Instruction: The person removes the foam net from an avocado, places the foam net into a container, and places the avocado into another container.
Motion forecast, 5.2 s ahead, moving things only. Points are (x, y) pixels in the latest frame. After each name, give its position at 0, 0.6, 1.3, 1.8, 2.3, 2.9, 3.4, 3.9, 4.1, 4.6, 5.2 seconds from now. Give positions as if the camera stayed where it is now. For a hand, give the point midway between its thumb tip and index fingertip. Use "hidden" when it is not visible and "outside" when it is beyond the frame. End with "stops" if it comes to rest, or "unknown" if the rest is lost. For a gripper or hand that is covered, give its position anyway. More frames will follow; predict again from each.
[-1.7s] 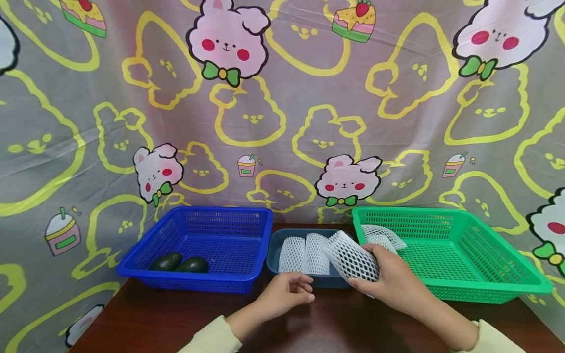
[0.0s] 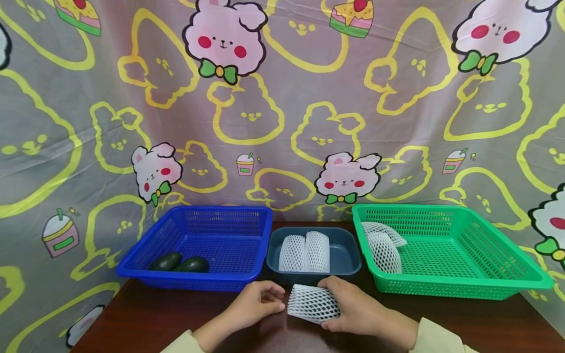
dark green avocado: (321, 305) (322, 307) (322, 305) (324, 306) (324, 306) (324, 306) (323, 306) (311, 305) (305, 304) (296, 304) (295, 305)
left hand: (285, 302) (288, 305) (293, 298) (296, 297) (301, 304) (304, 309) (301, 310) (297, 314) (296, 313) (292, 305) (292, 306)
right hand: (318, 307) (316, 307) (323, 304) (329, 304) (328, 305) (328, 306) (328, 308) stops

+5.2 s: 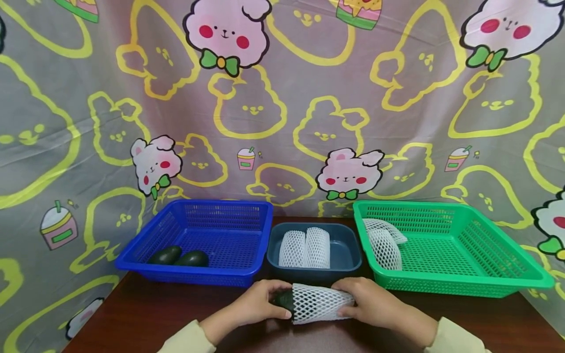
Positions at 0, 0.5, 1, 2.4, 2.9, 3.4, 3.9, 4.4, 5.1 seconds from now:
white foam net: (319, 303) (317, 303) (316, 303) (336, 289) (342, 256) (337, 234) (336, 234) (334, 226) (331, 232)
dark green avocado: (295, 301) (295, 300) (294, 300) (282, 296) stops
left hand: (292, 303) (294, 302) (295, 302) (282, 296) stops
right hand: (332, 304) (320, 305) (316, 305) (343, 287) (349, 256) (346, 234) (340, 234) (334, 240) (330, 246)

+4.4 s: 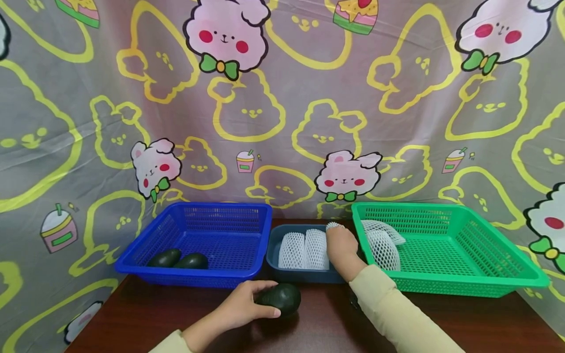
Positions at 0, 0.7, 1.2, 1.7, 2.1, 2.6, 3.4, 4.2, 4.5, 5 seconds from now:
white foam net: (333, 227) (330, 234) (333, 236) (338, 244) (343, 254) stops
dark green avocado: (279, 299) (278, 298) (278, 297) (276, 291) (266, 276) (236, 244) (216, 226) (220, 235) (223, 237) (222, 241)
left hand: (279, 299) (278, 298) (278, 297) (275, 291) (264, 274) (234, 241) (214, 225) (218, 235) (222, 238) (220, 242)
right hand: (333, 241) (329, 247) (329, 247) (320, 249) (296, 247) (271, 257) (256, 266) stops

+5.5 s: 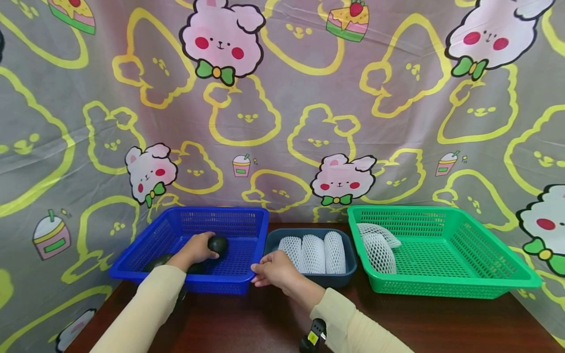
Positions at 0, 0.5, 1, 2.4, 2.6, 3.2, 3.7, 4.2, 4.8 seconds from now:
left hand: (214, 246) (215, 245) (215, 243) (215, 237) (220, 235) (250, 233) (296, 250) (335, 263) (362, 268)
right hand: (251, 270) (251, 270) (251, 270) (308, 242) (323, 237) (361, 233) (385, 229) (390, 235) (382, 245)

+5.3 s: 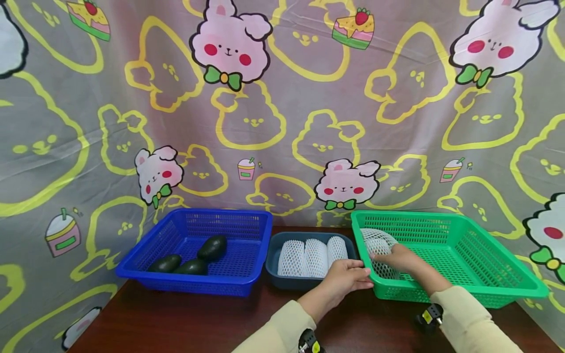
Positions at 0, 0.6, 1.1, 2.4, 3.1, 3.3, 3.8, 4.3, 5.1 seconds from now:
white foam net: (379, 255) (378, 252) hidden (391, 239) (372, 245) (363, 252) (343, 276) (322, 295) (309, 308)
dark green avocado: (380, 260) (380, 257) hidden (393, 243) (376, 251) (369, 256) (351, 280) (329, 298) (317, 310)
left hand: (369, 269) (370, 270) (370, 270) (365, 275) (339, 282) (329, 287) (307, 295) (292, 297) (286, 304)

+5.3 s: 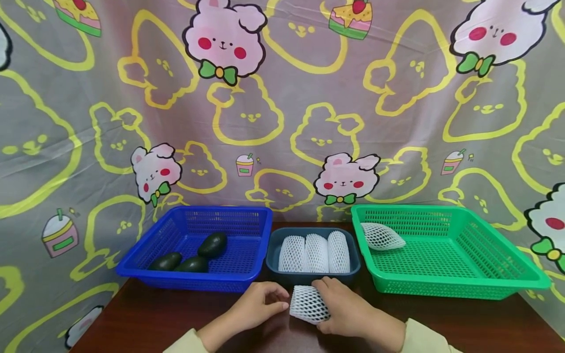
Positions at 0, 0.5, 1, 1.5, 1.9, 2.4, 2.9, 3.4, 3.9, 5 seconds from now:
white foam net: (309, 304) (310, 304) (312, 304) (318, 306) (320, 306) (321, 306) (322, 306) (319, 306) stops
dark green avocado: (317, 306) (317, 305) (319, 305) (324, 307) (325, 307) (325, 307) (325, 308) (312, 305) (302, 303) (295, 302)
left hand: (288, 303) (295, 303) (297, 303) (299, 306) (303, 308) (307, 309) (306, 310) (302, 311) (301, 307) (294, 304)
right hand: (313, 308) (311, 308) (313, 308) (327, 310) (327, 312) (327, 314) (328, 317) (332, 317) (333, 313) (321, 311)

